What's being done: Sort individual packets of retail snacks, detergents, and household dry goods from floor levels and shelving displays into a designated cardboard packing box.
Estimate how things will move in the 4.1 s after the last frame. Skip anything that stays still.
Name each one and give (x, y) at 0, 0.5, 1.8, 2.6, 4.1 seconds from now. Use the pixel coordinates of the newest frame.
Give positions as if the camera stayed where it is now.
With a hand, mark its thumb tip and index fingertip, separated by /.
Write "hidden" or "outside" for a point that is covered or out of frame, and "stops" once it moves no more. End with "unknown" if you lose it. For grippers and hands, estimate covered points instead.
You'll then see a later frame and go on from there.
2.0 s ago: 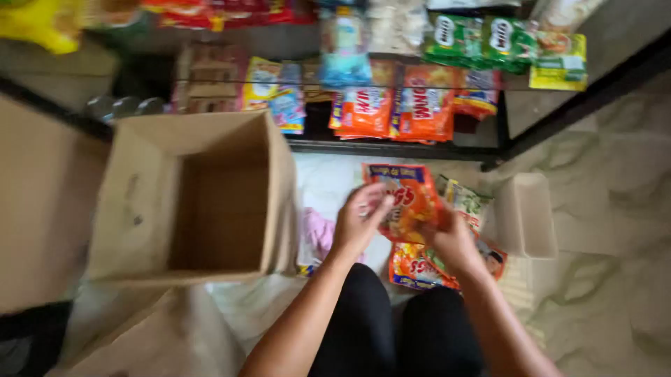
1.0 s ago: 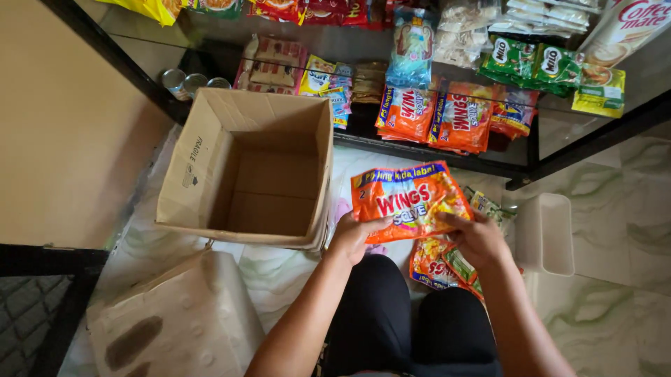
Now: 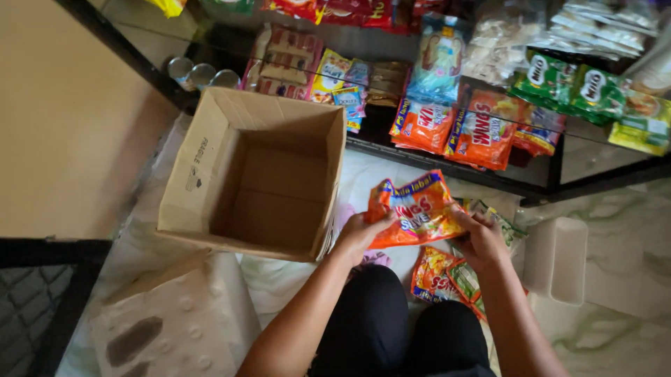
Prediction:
orange Wings detergent packet: (416, 210) (405, 187) (447, 194) (463, 184) (486, 140)
left hand: (393, 217)/(393, 217) (393, 218)/(387, 204) (398, 204)/(405, 204) (435, 183)/(435, 180) (451, 175)/(444, 166)
right hand: (457, 209)/(454, 212) (443, 207)/(444, 201) (454, 200)/(450, 200) (469, 187)/(462, 187) (507, 140)/(513, 137)

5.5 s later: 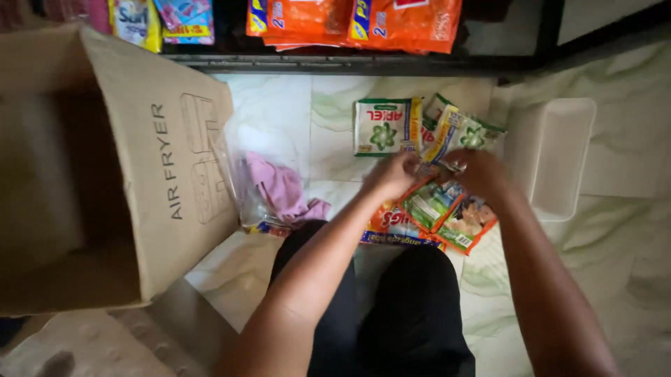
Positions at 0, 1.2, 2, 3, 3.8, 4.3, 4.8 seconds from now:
orange Wings detergent packet: (449, 212) (499, 175) (496, 186) (450, 138) outside stops
left hand: (423, 173)/(418, 160) (424, 181)/(397, 171) (488, 206)/(475, 168) (425, 92)/(414, 69) (387, 5)/(375, 4) (398, 24)/(374, 10) (388, 205)/(392, 182)
right hand: (451, 172)/(447, 158) (518, 173)/(543, 155) (514, 199)/(463, 182) (481, 79)/(469, 89) (457, 5)/outside (468, 21)/(490, 11) (421, 219)/(441, 192)

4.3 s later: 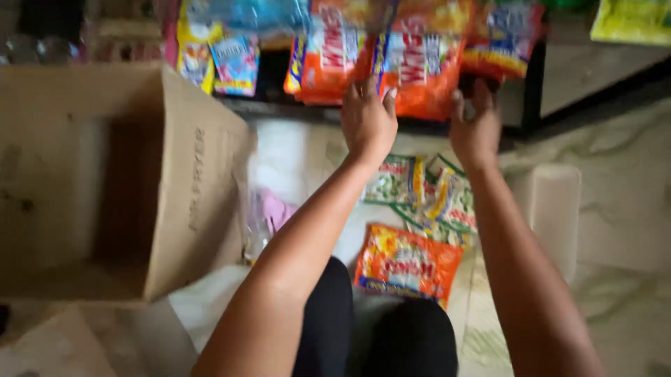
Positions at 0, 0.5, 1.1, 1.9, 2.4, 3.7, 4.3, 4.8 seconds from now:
orange Wings detergent packet: (409, 266) (403, 272) (539, 243) (555, 346) (480, 300) (411, 70) (416, 73) (416, 84)
left hand: (397, 94)/(376, 82) (385, 255)/(389, 233) (492, 198)/(451, 158) (522, 258)/(500, 231) (451, 213)/(451, 208) (378, 99)/(362, 83) (375, 94)/(363, 95) (403, 168)/(401, 167)
right hand: (456, 96)/(475, 90) (418, 272)/(438, 245) (535, 222)/(521, 210) (564, 262)/(546, 240) (510, 216)/(501, 208) (434, 80)/(449, 63) (442, 86)/(444, 78) (463, 167)/(466, 158)

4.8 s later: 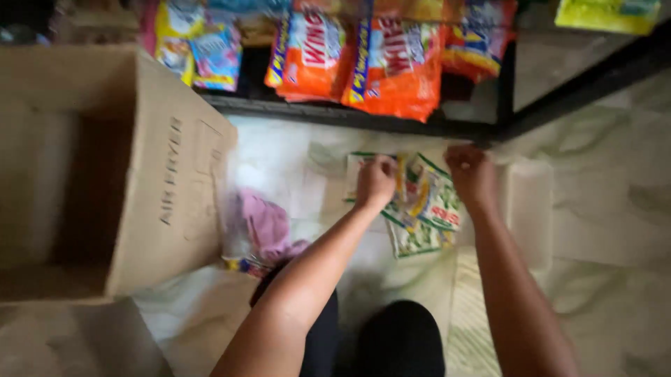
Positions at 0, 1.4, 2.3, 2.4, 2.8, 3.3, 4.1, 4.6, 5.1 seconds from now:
green and white Ariel sachet: (436, 196) (418, 218) (464, 160) (460, 153) (457, 133) (468, 119) stops
green and white Ariel sachet: (362, 173) (362, 173) (362, 173) (362, 173) (362, 173) (362, 173) (373, 194) (402, 198) (455, 187)
left hand: (389, 164)/(388, 164) (415, 237)/(414, 212) (431, 182)/(426, 146) (432, 166)/(424, 143) (423, 137)/(409, 132) (428, 132)/(409, 137) (363, 191)/(352, 184) (380, 184)/(388, 182) (439, 183)/(435, 165)
right hand: (449, 163)/(451, 154) (443, 220)/(438, 204) (469, 178)/(482, 156) (468, 163)/(476, 144) (471, 144)/(483, 150) (482, 139)/(490, 155) (393, 197)/(398, 188) (413, 192)/(419, 179) (483, 170)/(483, 173)

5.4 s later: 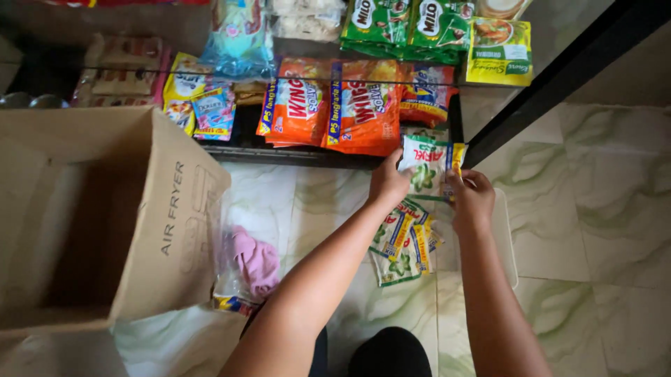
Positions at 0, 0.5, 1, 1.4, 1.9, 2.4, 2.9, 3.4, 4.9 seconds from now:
green and white Ariel sachet: (431, 169) (428, 156) (422, 159) (436, 155) (436, 155) (436, 155) (436, 155) hidden hidden
green and white Ariel sachet: (392, 234) (392, 234) (392, 234) (378, 234) (380, 240) (439, 258) (460, 185) (426, 168) (447, 162)
left hand: (415, 168)/(402, 151) (404, 164)/(400, 129) (405, 172)/(403, 159) (368, 236)/(363, 216) (375, 241)/(368, 225) (403, 242)/(411, 237) (440, 176)/(423, 151) (400, 175)/(397, 160) (373, 269)/(364, 249)
right hand: (453, 172)/(457, 175) (442, 171)/(444, 164) (439, 170)/(445, 179) (377, 244)/(389, 220) (388, 256)/(395, 247) (446, 244)/(440, 233) (466, 189)/(458, 195) (436, 181)/(434, 184) (403, 273)/(415, 270)

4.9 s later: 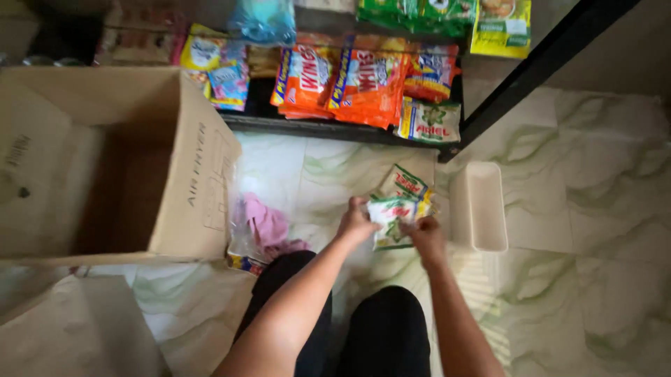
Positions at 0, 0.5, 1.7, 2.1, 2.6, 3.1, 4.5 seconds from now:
green and white Ariel sachet: (396, 222) (435, 223) (439, 231) (438, 216) (424, 200) (434, 156) (432, 133)
left hand: (375, 225)/(367, 208) (430, 215)/(411, 176) (411, 225)/(411, 198) (414, 208)/(409, 188) (406, 188)/(399, 181) (421, 146)/(407, 146) (402, 201)/(398, 191)
right hand: (402, 228)/(413, 226) (475, 218)/(457, 196) (478, 225)/(463, 206) (465, 232)/(460, 219) (447, 210)/(442, 204) (452, 163)/(453, 166) (412, 208)/(414, 197)

